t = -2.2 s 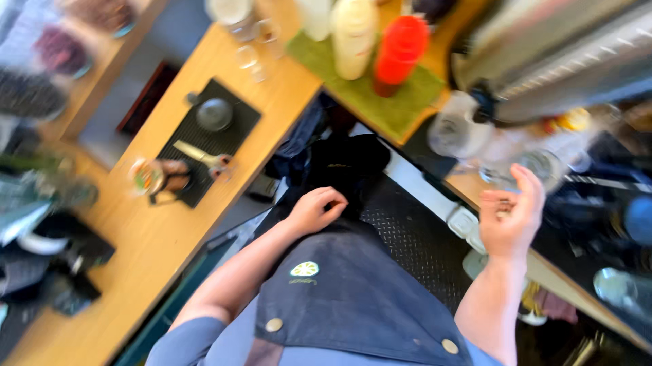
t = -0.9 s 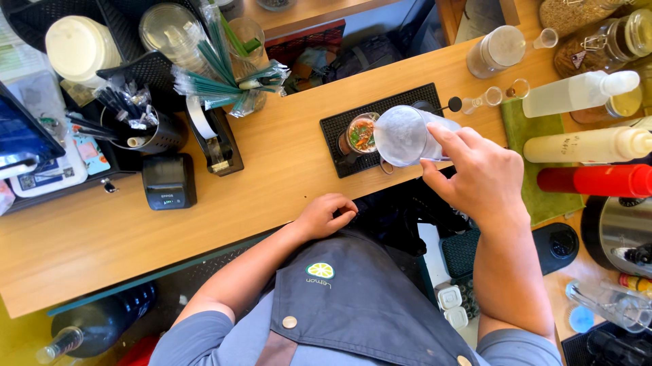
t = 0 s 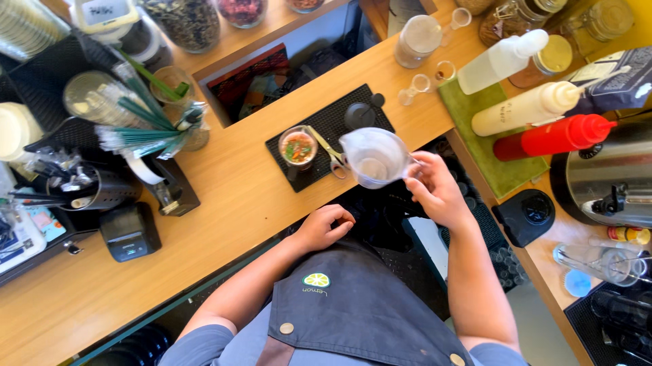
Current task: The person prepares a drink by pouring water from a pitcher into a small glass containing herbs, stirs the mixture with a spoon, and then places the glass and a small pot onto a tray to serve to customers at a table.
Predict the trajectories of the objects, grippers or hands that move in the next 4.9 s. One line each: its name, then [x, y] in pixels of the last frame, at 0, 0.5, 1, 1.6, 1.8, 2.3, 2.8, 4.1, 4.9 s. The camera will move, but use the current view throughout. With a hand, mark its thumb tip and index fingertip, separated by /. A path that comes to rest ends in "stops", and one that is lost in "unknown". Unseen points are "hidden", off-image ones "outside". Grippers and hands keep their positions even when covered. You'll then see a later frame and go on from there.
clear plastic measuring pitcher: [375, 158] [538, 224] [542, 209] [550, 210] [555, 201] [552, 206] stops
glass French press pot with herbs: [297, 149] [297, 149] [297, 149] [297, 149] [297, 149] [297, 149] [297, 149] [283, 149] [282, 157]
black French press lid with plunger: [360, 116] [366, 118] [379, 128] [396, 217] [383, 225] [357, 252] [323, 254] [291, 147] [291, 150]
left hand: [349, 225]/[350, 222] [370, 135]/[357, 105] [388, 141]/[378, 118] [393, 230]/[402, 202] [381, 241]/[392, 213] [355, 270]/[368, 239] [331, 266]/[334, 230] [309, 167]/[292, 124] [305, 169]/[292, 126]
right hand: [410, 183]/[413, 157] [566, 251]/[577, 243] [547, 244]/[565, 236] [557, 241]/[574, 238] [551, 228]/[574, 226] [380, 219]/[382, 183] [321, 226]/[309, 215] [301, 141]/[278, 132] [298, 144]/[281, 135]

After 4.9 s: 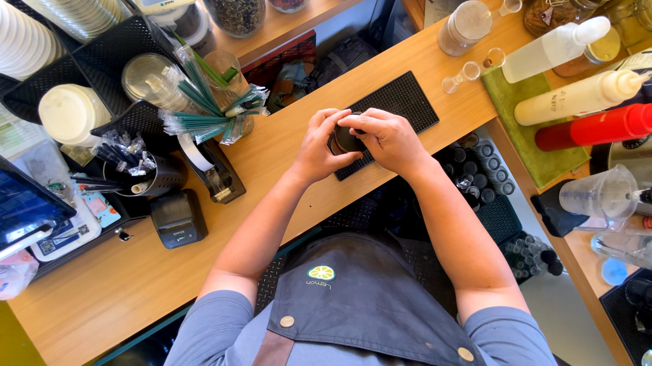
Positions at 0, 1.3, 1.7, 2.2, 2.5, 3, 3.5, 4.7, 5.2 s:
glass French press pot with herbs: [339, 143] [486, 227] hidden hidden hidden hidden hidden hidden hidden
left hand: [358, 156]/[349, 112] [526, 350]/[550, 338] outside outside outside outside outside outside outside
right hand: [360, 130]/[344, 120] outside outside outside outside outside outside outside unknown

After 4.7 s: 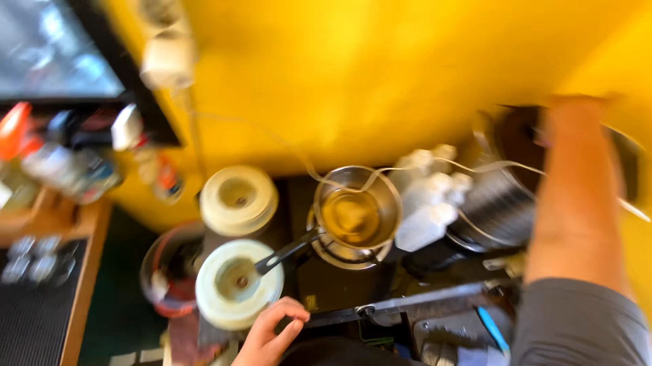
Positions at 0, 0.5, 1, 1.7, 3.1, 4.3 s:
small rectangular steel container: hidden hidden hidden hidden [579, 196] [458, 261]
left hand: [301, 323]/[303, 319] [291, 320]/[295, 316] [220, 337]/[231, 330] [156, 286]/[106, 247] [267, 301]/[268, 283] [293, 274]/[298, 245]

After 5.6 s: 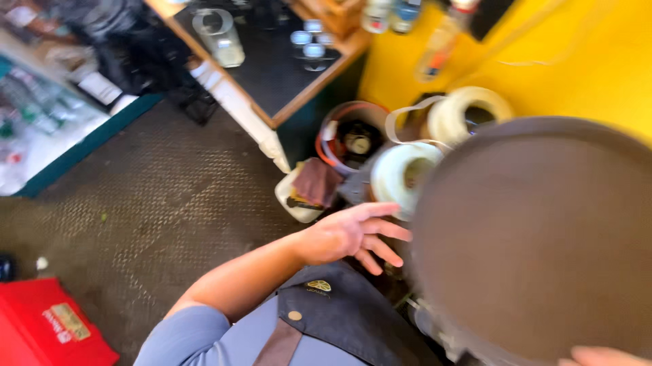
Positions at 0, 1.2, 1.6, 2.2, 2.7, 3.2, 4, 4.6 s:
round brown serving tray: [540, 244] [166, 138] [135, 99] [44, 80] outside outside outside outside
small clear shot glass: [315, 56] [315, 56] [326, 64] outside outside outside outside outside
left hand: [355, 246]/[392, 222] [121, 173]/[130, 161] [99, 140]/[109, 129] [13, 120]/[22, 106] outside outside outside outside
right hand: [539, 333]/[534, 311] [325, 72]/[337, 47] [336, 57]/[352, 63] [6, 50]/[11, 30] outside outside outside outside

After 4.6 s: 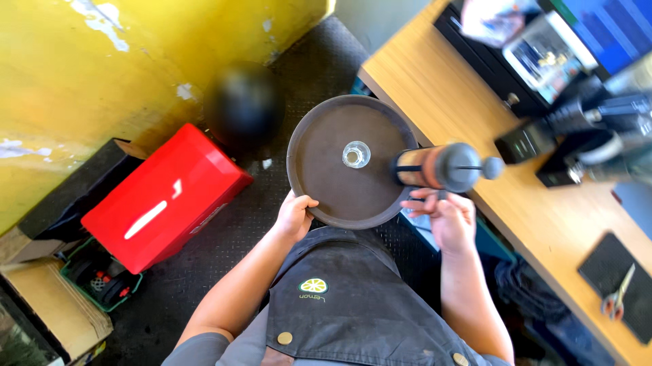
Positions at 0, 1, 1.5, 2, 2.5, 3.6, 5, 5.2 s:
glass French press pot with herbs: [426, 168] outside outside outside outside outside outside outside
black French press lid with plunger: [457, 168] outside outside outside outside outside outside outside
round brown serving tray: [352, 162] outside outside outside outside outside outside outside
small clear shot glass: [356, 155] outside outside outside outside outside outside outside
green swinging counter gate: hidden outside outside outside outside [400, 62] [414, 23] [414, 23]
left hand: [313, 202]/[315, 183] [277, 41]/[275, 26] outside outside outside outside outside outside
right hand: [442, 205]/[430, 208] outside outside outside outside [349, 53]/[359, 65] outside outside

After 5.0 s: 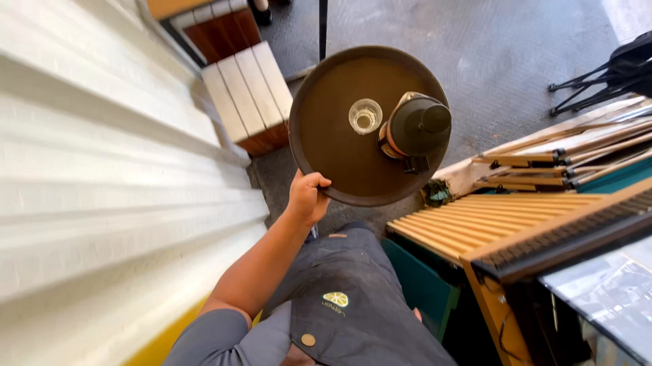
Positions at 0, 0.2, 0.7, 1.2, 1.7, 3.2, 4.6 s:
glass French press pot with herbs: [407, 132] [410, 95] [348, 21] outside outside outside outside
black French press lid with plunger: [420, 126] [422, 88] [354, 8] outside outside outside hidden
round brown serving tray: [369, 126] [371, 91] [314, 27] outside outside outside outside
small clear shot glass: [365, 116] [368, 81] [308, 19] outside outside outside outside
left hand: [325, 182]/[322, 159] [325, 144]/[323, 123] [283, 84]/[280, 67] [209, 56]/[202, 41] [185, 41]/[176, 29] [178, 15]/[170, 18] [175, 6]/[166, 0]
right hand: [409, 284]/[410, 280] [412, 258]/[412, 257] [408, 173]/[408, 177] outside outside outside outside

